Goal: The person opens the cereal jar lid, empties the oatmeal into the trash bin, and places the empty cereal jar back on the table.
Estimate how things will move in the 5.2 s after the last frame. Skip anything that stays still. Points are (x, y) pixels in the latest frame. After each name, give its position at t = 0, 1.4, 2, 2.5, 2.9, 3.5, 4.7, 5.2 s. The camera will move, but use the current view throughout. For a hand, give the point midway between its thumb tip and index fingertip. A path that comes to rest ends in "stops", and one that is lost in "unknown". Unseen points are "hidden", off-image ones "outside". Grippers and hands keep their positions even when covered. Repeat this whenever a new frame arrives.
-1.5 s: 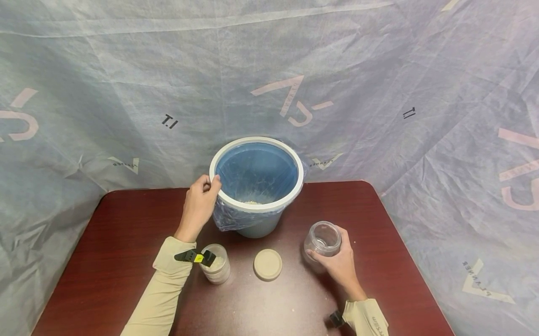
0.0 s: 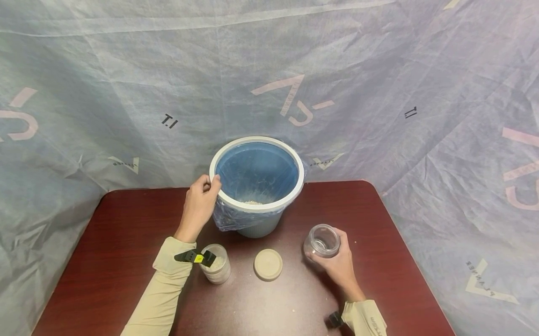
right hand: (319, 242) (325, 236) (257, 257) (235, 267) (227, 267) (217, 270) (212, 270) (219, 268)

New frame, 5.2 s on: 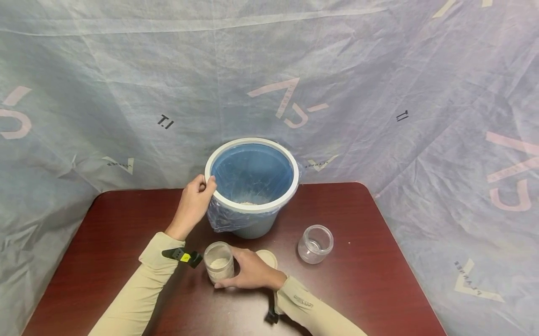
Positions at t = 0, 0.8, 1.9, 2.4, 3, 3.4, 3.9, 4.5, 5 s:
clear cereal jar with oatmeal: (220, 264) (231, 261) (250, 256) (255, 258) (260, 256) (262, 253) (260, 250) (252, 258) (250, 262)
clear plastic screw lid: (217, 256) (228, 251) (242, 244) (246, 246) (251, 244) (250, 241) (246, 239) (236, 250) (232, 255)
left hand: (210, 185) (210, 185) (210, 185) (210, 185) (211, 185) (210, 185) (197, 199) (229, 238) (241, 253)
right hand: (214, 269) (225, 267) (246, 265) (251, 267) (257, 264) (261, 259) (261, 258) (254, 267) (251, 271)

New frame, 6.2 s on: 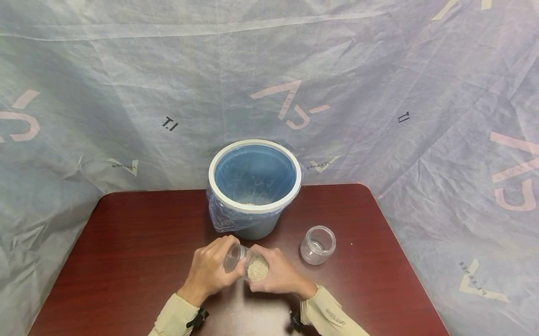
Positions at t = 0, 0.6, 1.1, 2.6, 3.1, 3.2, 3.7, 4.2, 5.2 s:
clear plastic screw lid: (234, 258) (232, 257) (234, 253) (235, 255) (235, 267) stops
left hand: (240, 253) (236, 253) (235, 250) (247, 251) (246, 264) (244, 264) (240, 263) stops
right hand: (247, 275) (245, 274) (245, 269) (252, 272) (248, 285) (247, 285) (244, 287) (244, 284) (245, 282)

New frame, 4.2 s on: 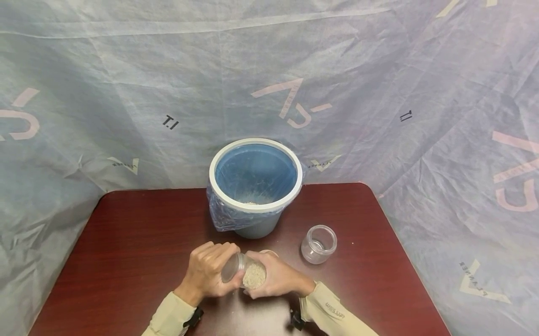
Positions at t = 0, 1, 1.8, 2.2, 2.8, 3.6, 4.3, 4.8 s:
clear cereal jar with oatmeal: (246, 271) (247, 270) (246, 263) (245, 258) (246, 258) (250, 270) stops
clear plastic screw lid: (232, 267) (233, 266) (232, 257) (231, 250) (231, 250) (234, 263) stops
left hand: (239, 260) (239, 259) (235, 253) (233, 248) (238, 248) (247, 259) (243, 260) (242, 259)
right hand: (244, 283) (245, 282) (245, 272) (247, 264) (249, 264) (248, 286) stops

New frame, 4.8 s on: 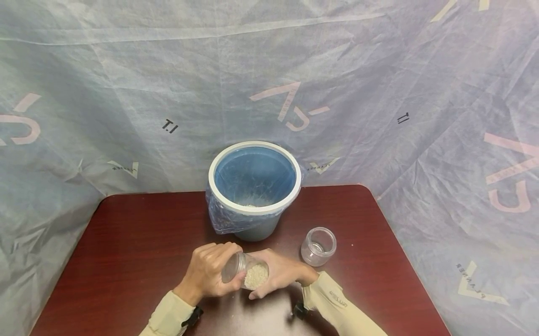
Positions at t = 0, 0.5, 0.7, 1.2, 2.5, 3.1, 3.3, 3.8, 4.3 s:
clear plastic screw lid: (232, 267) (229, 261) (229, 260) (229, 256) (229, 258) (229, 264) (229, 270) stops
left hand: (241, 261) (238, 258) (237, 258) (235, 253) (240, 252) (241, 259) (242, 266) stops
right hand: (246, 286) (245, 281) (246, 281) (246, 270) (245, 275) (244, 284) (245, 289) (248, 295) (245, 293)

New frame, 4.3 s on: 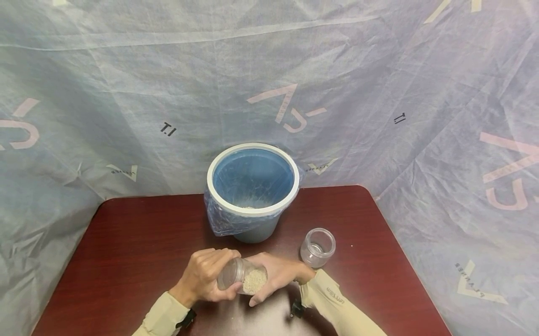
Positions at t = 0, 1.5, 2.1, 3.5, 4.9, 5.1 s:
clear cereal jar with oatmeal: (246, 277) (240, 262) (240, 261) (244, 276) (238, 261) (238, 261)
clear plastic screw lid: (229, 274) (223, 255) (224, 255) (228, 271) (220, 254) (219, 253)
left hand: (240, 270) (229, 252) (232, 251) (238, 267) (223, 254) (223, 255)
right hand: (244, 294) (239, 270) (240, 270) (241, 293) (241, 267) (241, 267)

